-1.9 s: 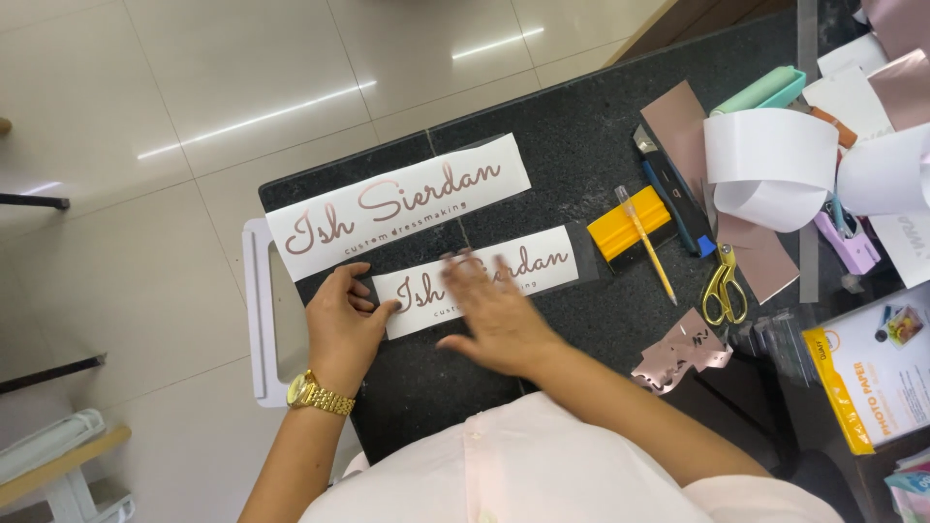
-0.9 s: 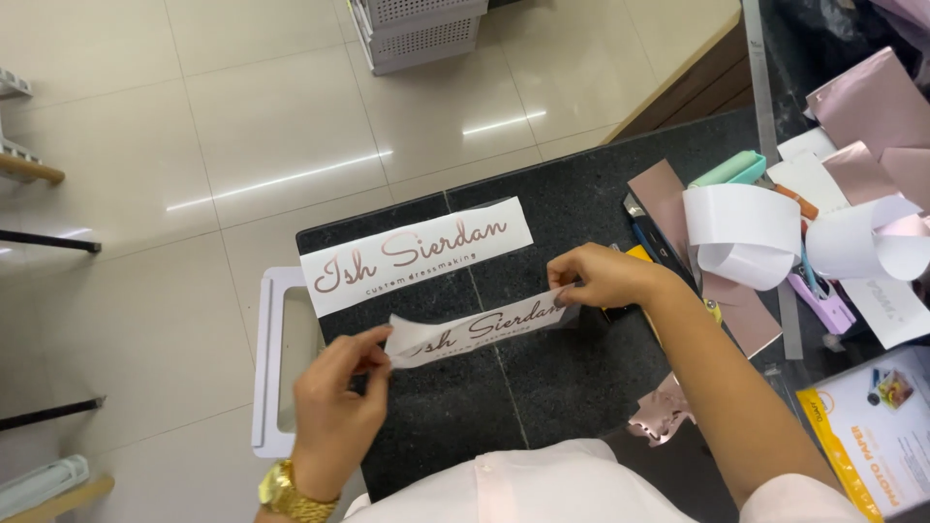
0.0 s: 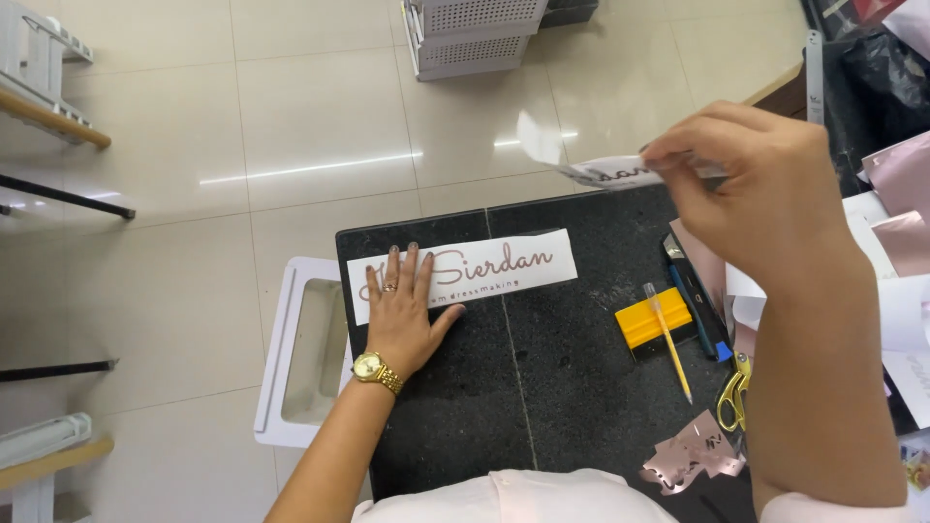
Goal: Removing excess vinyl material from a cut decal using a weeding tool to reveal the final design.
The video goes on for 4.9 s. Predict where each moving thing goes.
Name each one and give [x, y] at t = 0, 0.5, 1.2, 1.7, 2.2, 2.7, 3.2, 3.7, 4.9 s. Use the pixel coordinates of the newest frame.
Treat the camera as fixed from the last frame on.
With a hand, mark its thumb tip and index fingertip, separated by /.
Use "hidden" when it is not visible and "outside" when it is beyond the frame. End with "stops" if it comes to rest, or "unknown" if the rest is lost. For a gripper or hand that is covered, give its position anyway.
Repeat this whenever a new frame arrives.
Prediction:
smaller lettered decal with clear film: [618, 170] [429, 254] [437, 246] [429, 247] stops
larger lettered decal: [464, 276] [466, 332] [463, 310] [457, 310] [450, 309] stops
white transfer tape backing strip: [904, 312] [904, 312] [904, 312] [904, 312] [904, 312] [903, 300] [636, 347] [447, 402] [444, 394]
curled white paper strip: [744, 298] [744, 298] [744, 298] [744, 298] [744, 298] [744, 298] [744, 298] [744, 298] outside
left hand: [462, 306]/[431, 254] [447, 345]/[434, 310] [452, 324]/[437, 282] [452, 324]/[437, 289] [449, 328]/[440, 303] [447, 325]/[439, 302] [553, 405]/[566, 381] [472, 414]/[451, 364] [468, 403]/[436, 360]
right hand: [669, 152]/[651, 161] [503, 221]/[505, 209] [510, 230]/[526, 190] [656, 276]/[672, 254] [810, 322]/[804, 318] [882, 321]/outside [666, 429]/[651, 406] [765, 376]/[767, 362] outside

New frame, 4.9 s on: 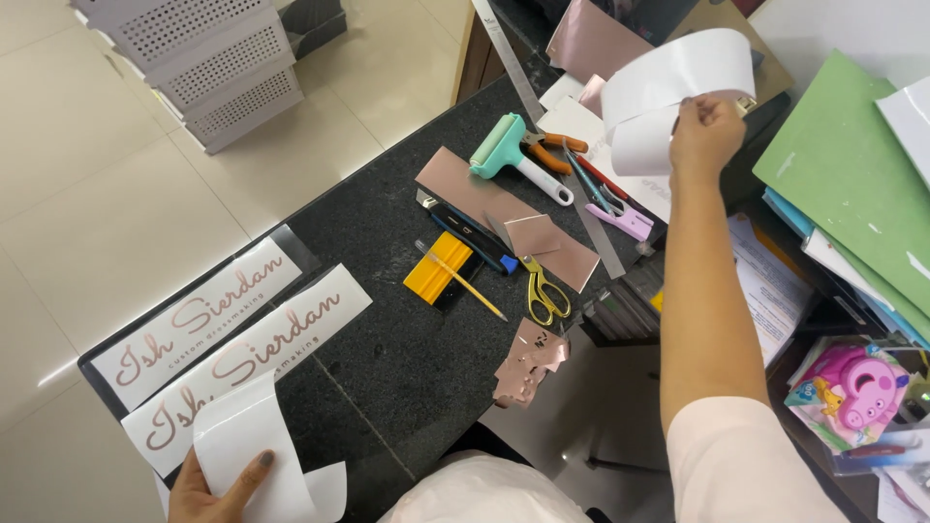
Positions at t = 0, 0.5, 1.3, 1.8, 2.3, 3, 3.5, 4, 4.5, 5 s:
white transfer tape backing strip: [259, 453] [283, 454] [362, 425] [413, 454] stops
curled white paper strip: [671, 94] [638, 157] stops
long rose-gold vinyl strip: [491, 208] [497, 213] [561, 171] [394, 344] [356, 339] [390, 311] [398, 326] [398, 330] [373, 317] [223, 477]
gold-handled scissors: [542, 289] [542, 289] [542, 289] [542, 289] [549, 282] [494, 369] [483, 367] [488, 356] [529, 294] [582, 230]
left hand: [267, 451]/[230, 427] [295, 478]/[257, 423] [334, 430]/[360, 389] [407, 394]/[408, 336] [386, 341]/[388, 333] [434, 308]/[422, 293] [448, 322]/[430, 308] [458, 325]/[443, 310] [435, 317]/[425, 306] [274, 468]/[239, 464]
right hand: [689, 102]/[687, 106] [570, 285]/[590, 241] [655, 198]/[641, 192] [478, 320]/[470, 315] [557, 300]/[550, 272] [507, 417]/[496, 377] [491, 401]/[487, 356] [494, 399]/[491, 349] [529, 337]/[545, 294] [573, 278]/[547, 261]

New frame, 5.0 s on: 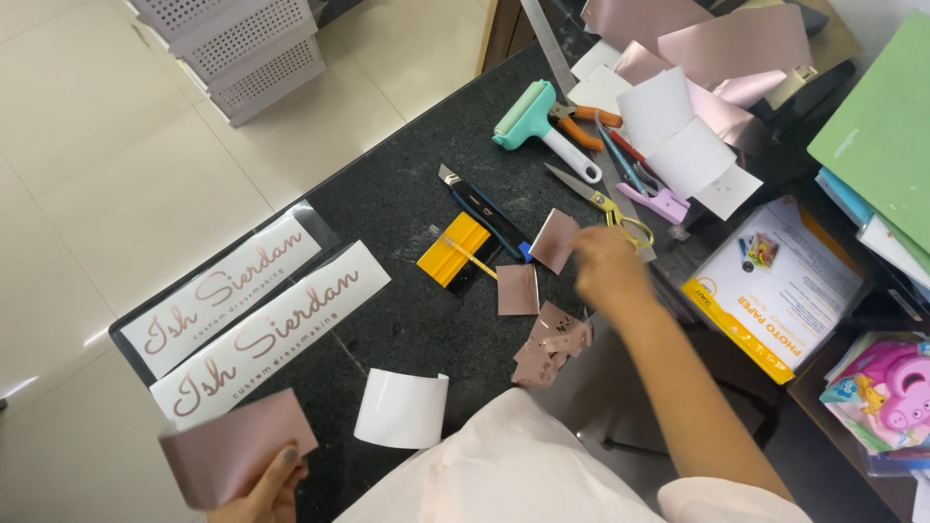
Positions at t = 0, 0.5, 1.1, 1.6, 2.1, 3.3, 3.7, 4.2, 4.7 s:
white transfer tape backing strip: [401, 408] [401, 408] [395, 431] [411, 369] outside [351, 481] [338, 483] outside outside
long rose-gold vinyl strip: [238, 449] [286, 465] [294, 486] [343, 395] stops
small rose-gold vinyl offcut: [517, 289] [542, 274] [567, 241] stops
left hand: [288, 441]/[256, 435] [338, 456]/[344, 450] [343, 475]/[355, 473] [427, 386]/[452, 374] outside [413, 443]/[369, 386] [424, 454]/[439, 441] [423, 419]/[424, 409] [423, 419]/[423, 410]
right hand: [594, 262]/[568, 244] [548, 260]/[547, 258] [427, 437]/[422, 371] [499, 334]/[471, 302] [445, 504]/[443, 486] [452, 417]/[448, 352] [464, 417]/[473, 385] [437, 416]/[413, 402] [434, 424]/[408, 397]

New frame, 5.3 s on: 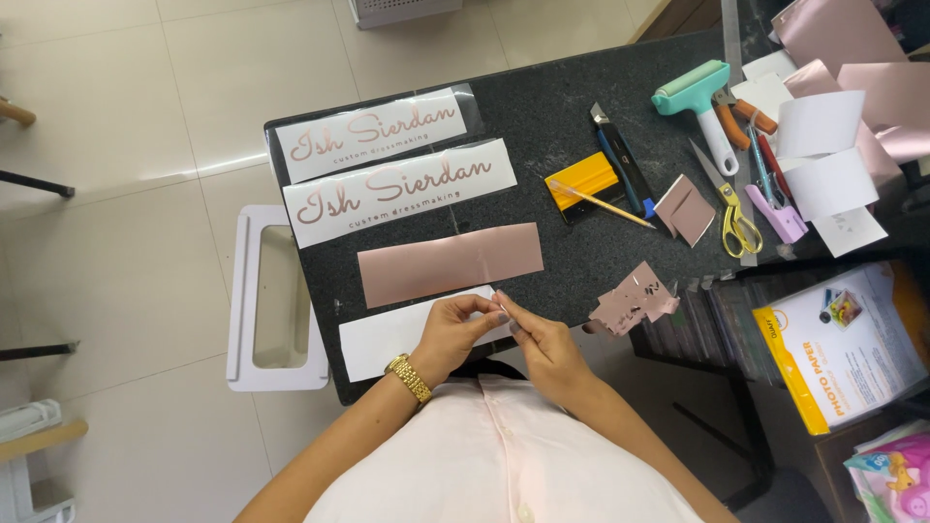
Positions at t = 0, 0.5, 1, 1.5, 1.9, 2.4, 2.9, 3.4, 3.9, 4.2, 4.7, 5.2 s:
white transfer tape backing strip: [410, 336] [413, 331] [422, 334] [419, 333] [414, 342] [409, 344] [411, 342] [413, 340] [417, 343] [419, 347] [422, 339] [503, 289]
left hand: [510, 316]/[506, 312] [507, 314]/[505, 311] [536, 346]/[528, 317] [527, 325]/[516, 319] [516, 310]/[516, 311] [513, 309]/[509, 312] [514, 309]/[509, 311] [515, 310]/[510, 314] [516, 312]/[514, 311] [515, 305]/[515, 310] [512, 295]/[510, 300] [464, 271]/[458, 270]
right hand: [514, 326]/[496, 295] [517, 337]/[500, 293] [534, 336]/[521, 291] [535, 309]/[506, 280] [531, 307]/[511, 274] [533, 303]/[506, 271] [536, 306]/[508, 271] [537, 310]/[509, 275] [520, 314]/[510, 276] [518, 295]/[502, 275] [523, 282]/[499, 275] [583, 228]/[557, 233]

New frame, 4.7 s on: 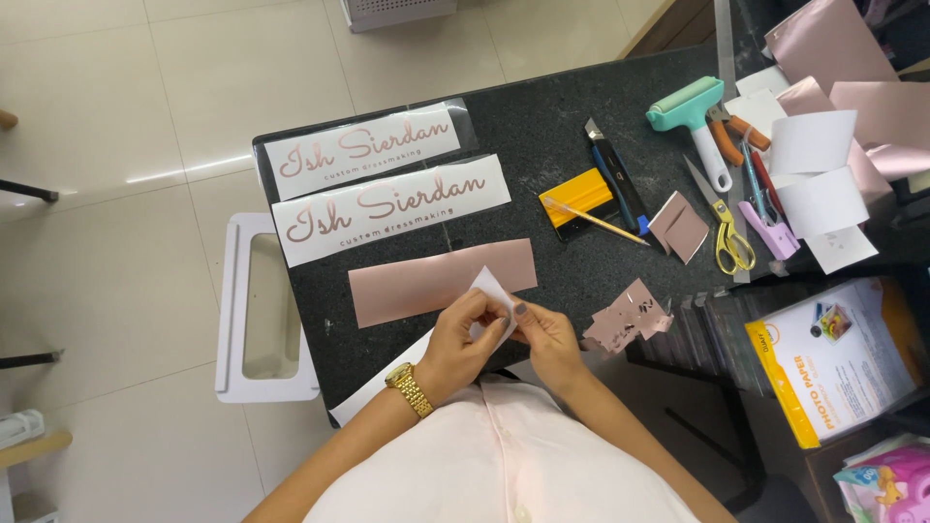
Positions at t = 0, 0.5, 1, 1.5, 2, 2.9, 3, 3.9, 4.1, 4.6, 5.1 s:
white transfer tape backing strip: [414, 356] [497, 305] [642, 209] [718, 143] [696, 138] stops
clear transfer film: hidden [477, 258] [434, 222] [321, 210] [284, 124] [452, 230] [470, 235] [448, 278] [448, 278] [447, 279] [448, 291]
left hand: [505, 317]/[503, 323] [456, 294]/[450, 293] [328, 270]/[326, 266] [190, 245]/[186, 242] [319, 212]/[317, 226] [332, 311]/[329, 306] [325, 317]/[328, 303] [355, 300]/[326, 268] [356, 300]/[327, 269] [356, 299]/[331, 271] [360, 322]/[344, 294]
right hand: [516, 304]/[492, 295] [577, 249]/[551, 252] [754, 186]/[742, 191] [857, 169]/[859, 173] [230, 151]/[375, 129] [570, 176]/[590, 183] [601, 206]/[607, 206] [548, 263]/[557, 262] stops

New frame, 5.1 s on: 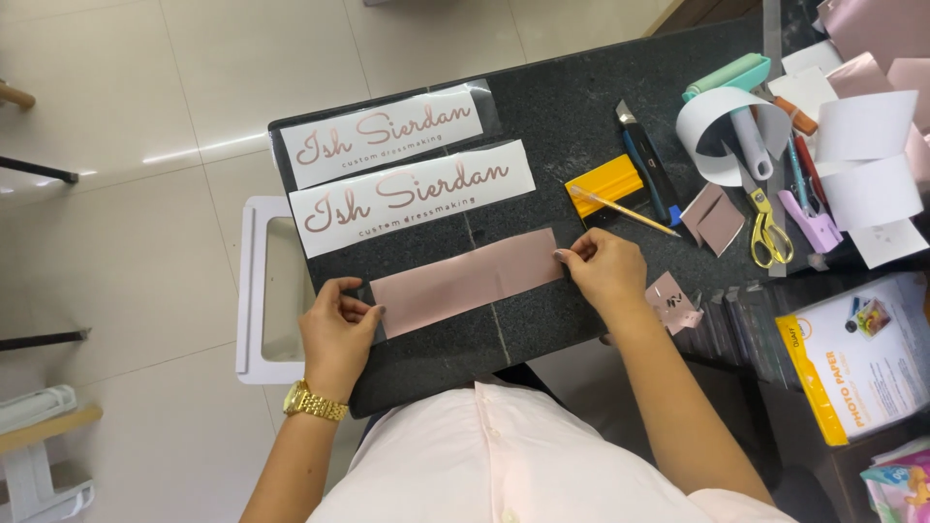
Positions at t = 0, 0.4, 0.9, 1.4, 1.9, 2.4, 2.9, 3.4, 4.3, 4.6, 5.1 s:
yellow squeegee: [606, 189] [606, 189] [606, 189] [605, 194] [586, 179] [465, 259] [514, 282] [501, 268] [422, 302] [578, 261] [558, 264]
yellow pencil-like weeding tool: [626, 212] [626, 212] [607, 202] [627, 209] [657, 220] stops
right hand: [562, 257]/[574, 253] [409, 362]/[411, 300] [622, 214]/[613, 194] [631, 235]/[593, 180] [610, 184]/[599, 157] [472, 273]/[475, 222] [522, 285]/[503, 243] [502, 279]/[513, 225] [418, 306]/[446, 258] [572, 248]/[611, 226] [551, 254]/[590, 231]

